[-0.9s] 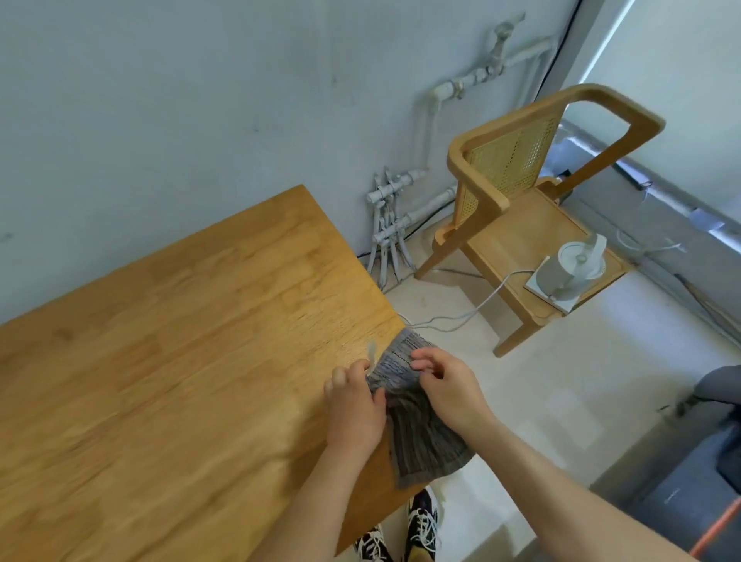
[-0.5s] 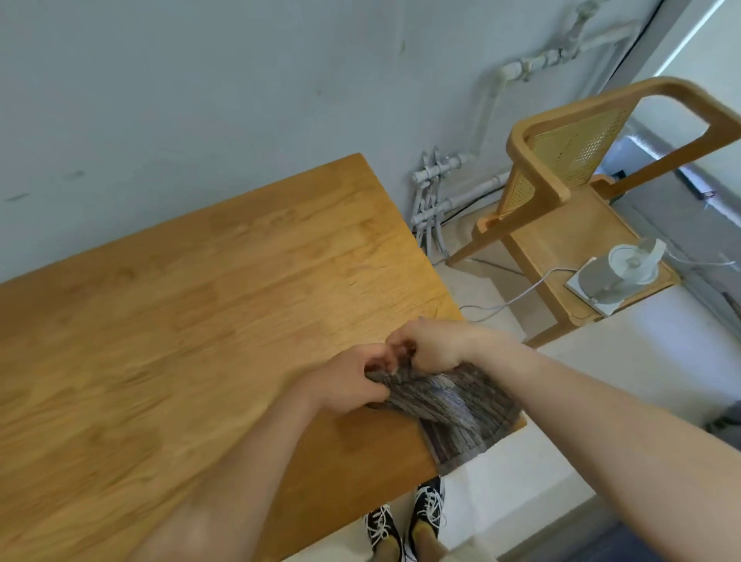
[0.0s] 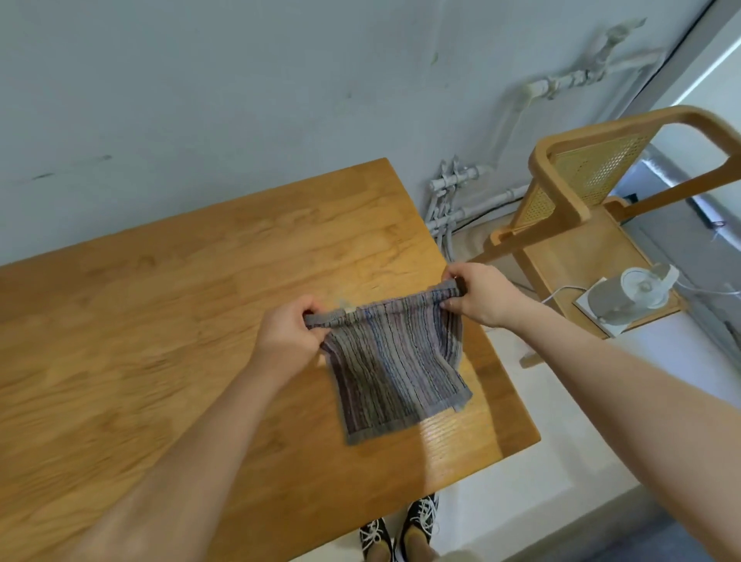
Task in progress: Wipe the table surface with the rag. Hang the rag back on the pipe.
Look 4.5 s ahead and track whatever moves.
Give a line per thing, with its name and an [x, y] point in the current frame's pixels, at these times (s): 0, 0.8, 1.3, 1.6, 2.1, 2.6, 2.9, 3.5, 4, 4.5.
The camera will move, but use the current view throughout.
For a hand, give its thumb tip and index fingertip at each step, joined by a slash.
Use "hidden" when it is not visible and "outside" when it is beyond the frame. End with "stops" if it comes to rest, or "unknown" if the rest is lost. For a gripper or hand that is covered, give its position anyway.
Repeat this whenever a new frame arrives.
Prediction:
striped gray rag: [394, 359] [404, 384] [566, 300] [705, 268] [690, 202] [634, 111] [616, 76] [556, 74] [543, 85] [547, 79]
left hand: [322, 328]/[324, 321] [364, 373]/[352, 375] [515, 238]/[501, 247] [633, 189]/[634, 191] [614, 198]/[643, 189] [579, 126]/[582, 101] [573, 89]/[567, 67] [533, 87]/[523, 67] [523, 99]/[521, 90] [532, 85]/[526, 83]
right hand: [443, 303]/[449, 291] [453, 348]/[432, 330] [631, 324]/[633, 323] outside outside [703, 75]/[701, 77] [669, 44]/[669, 41] [596, 56]/[584, 56] [574, 67]/[569, 73] [563, 69]/[556, 72]

